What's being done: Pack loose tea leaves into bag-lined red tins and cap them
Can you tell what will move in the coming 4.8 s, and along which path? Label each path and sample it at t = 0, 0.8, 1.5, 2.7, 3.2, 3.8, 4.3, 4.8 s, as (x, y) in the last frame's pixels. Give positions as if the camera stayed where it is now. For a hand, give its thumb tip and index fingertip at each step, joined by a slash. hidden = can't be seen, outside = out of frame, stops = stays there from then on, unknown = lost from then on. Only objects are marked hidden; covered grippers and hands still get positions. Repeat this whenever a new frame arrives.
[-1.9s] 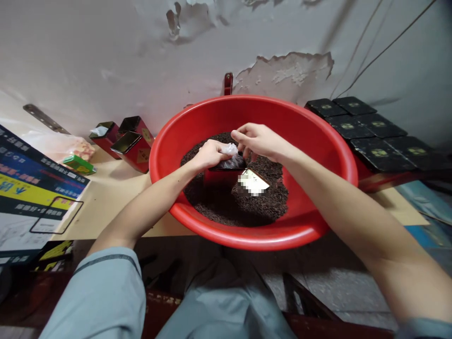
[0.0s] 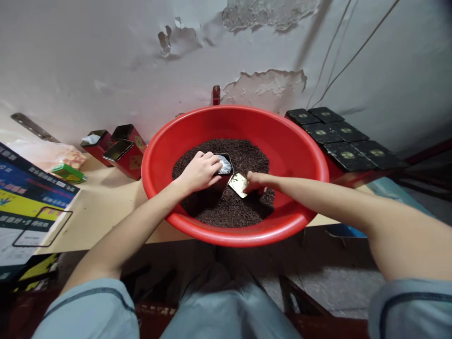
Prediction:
red tea tin: (214, 181) (217, 181) (210, 183) (356, 143) (414, 210) (382, 198) hidden hidden
black tin lid with gold underside: (239, 185) (219, 154) (210, 166) hidden outside (435, 187) hidden hidden
red tea tin: (128, 160) (128, 160) (128, 160) (128, 160) (128, 160) (128, 160) (128, 160) (133, 168)
left hand: (219, 177)/(219, 170) (215, 178)/(217, 170) (193, 170)/(193, 157) (303, 138)/(321, 86) (409, 185)/(439, 175) (378, 192)/(402, 178) (178, 144)/(181, 124) (122, 169)/(125, 165)
right hand: (243, 191)/(244, 182) (226, 169)/(219, 149) (218, 180)/(207, 160) (342, 135)/(375, 88) (429, 191)/outside (392, 194)/(426, 190) (181, 144)/(169, 122) (122, 158)/(127, 162)

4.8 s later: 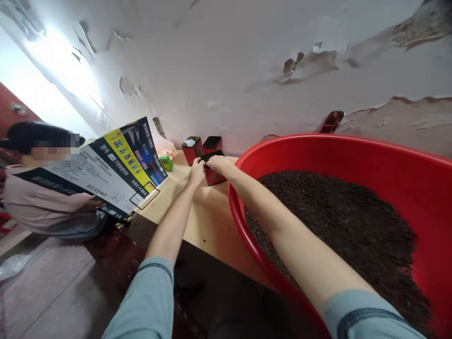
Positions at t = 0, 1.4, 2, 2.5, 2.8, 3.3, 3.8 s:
red tea tin: (214, 171) (325, 208) (320, 195) (320, 199) (331, 207) (320, 214) (310, 239)
black tin lid with gold underside: (211, 156) (346, 188) (374, 166) (363, 213) (402, 236) stops
clear plastic liner bag: hidden hidden (349, 193) (349, 193) (352, 200) (358, 202) (383, 194)
left hand: (205, 169)/(208, 166) (314, 199)/(321, 195) (304, 192)/(304, 185) (308, 196)/(299, 192) (324, 206)/(313, 200) (325, 205)/(328, 179) (321, 172)/(321, 174)
right hand: (209, 160)/(212, 165) (329, 199)/(318, 193) (413, 165)/(397, 158) (407, 201)/(404, 190) (342, 187)/(332, 188) (345, 193)/(359, 184) (402, 167)/(395, 173)

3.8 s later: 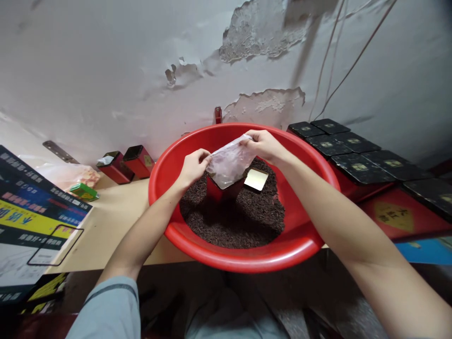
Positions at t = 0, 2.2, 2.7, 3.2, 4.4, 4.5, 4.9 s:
red tea tin: (225, 188) (225, 188) (225, 188) (228, 199) (227, 192) stops
clear plastic liner bag: (230, 162) hidden (226, 197) (227, 184) stops

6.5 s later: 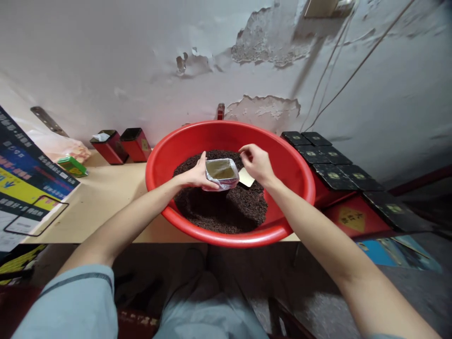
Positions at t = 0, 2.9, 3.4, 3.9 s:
right hand: (243, 156)/(236, 154) (225, 168)/(219, 164) (210, 208)/(212, 185) (202, 216)/(203, 196)

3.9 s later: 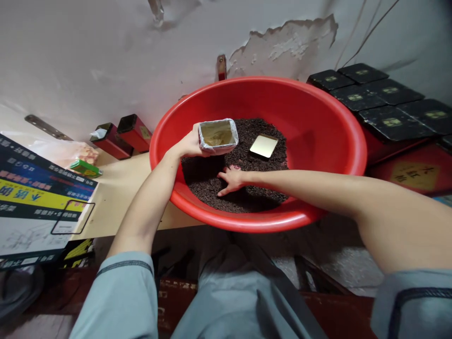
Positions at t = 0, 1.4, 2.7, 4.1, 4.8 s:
red tea tin: (218, 139) (218, 138) (224, 147) stops
clear plastic liner bag: (218, 135) (218, 133) (220, 143) (228, 141) (227, 140)
left hand: (210, 156)/(207, 127) (214, 155)/(211, 127) (219, 159)/(220, 135) (219, 159)/(224, 132) (222, 161)/(231, 135)
right hand: (219, 198)/(216, 177) (220, 172)/(211, 165) (217, 143)/(212, 142) (244, 199)/(242, 178) (249, 216)/(233, 199)

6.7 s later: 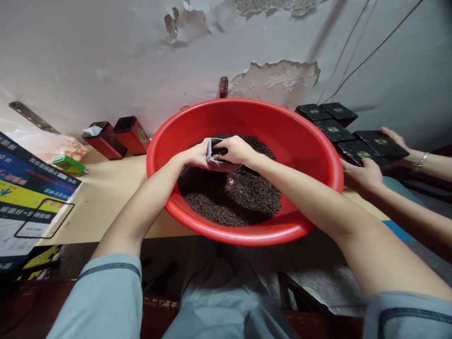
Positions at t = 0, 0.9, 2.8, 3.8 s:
left hand: (215, 170)/(219, 149) (224, 176)/(230, 152) (218, 171)/(221, 149) (215, 172)/(219, 148)
right hand: (216, 157)/(212, 152) (191, 211)/(192, 200) (218, 144)/(216, 140) (221, 153)/(217, 155)

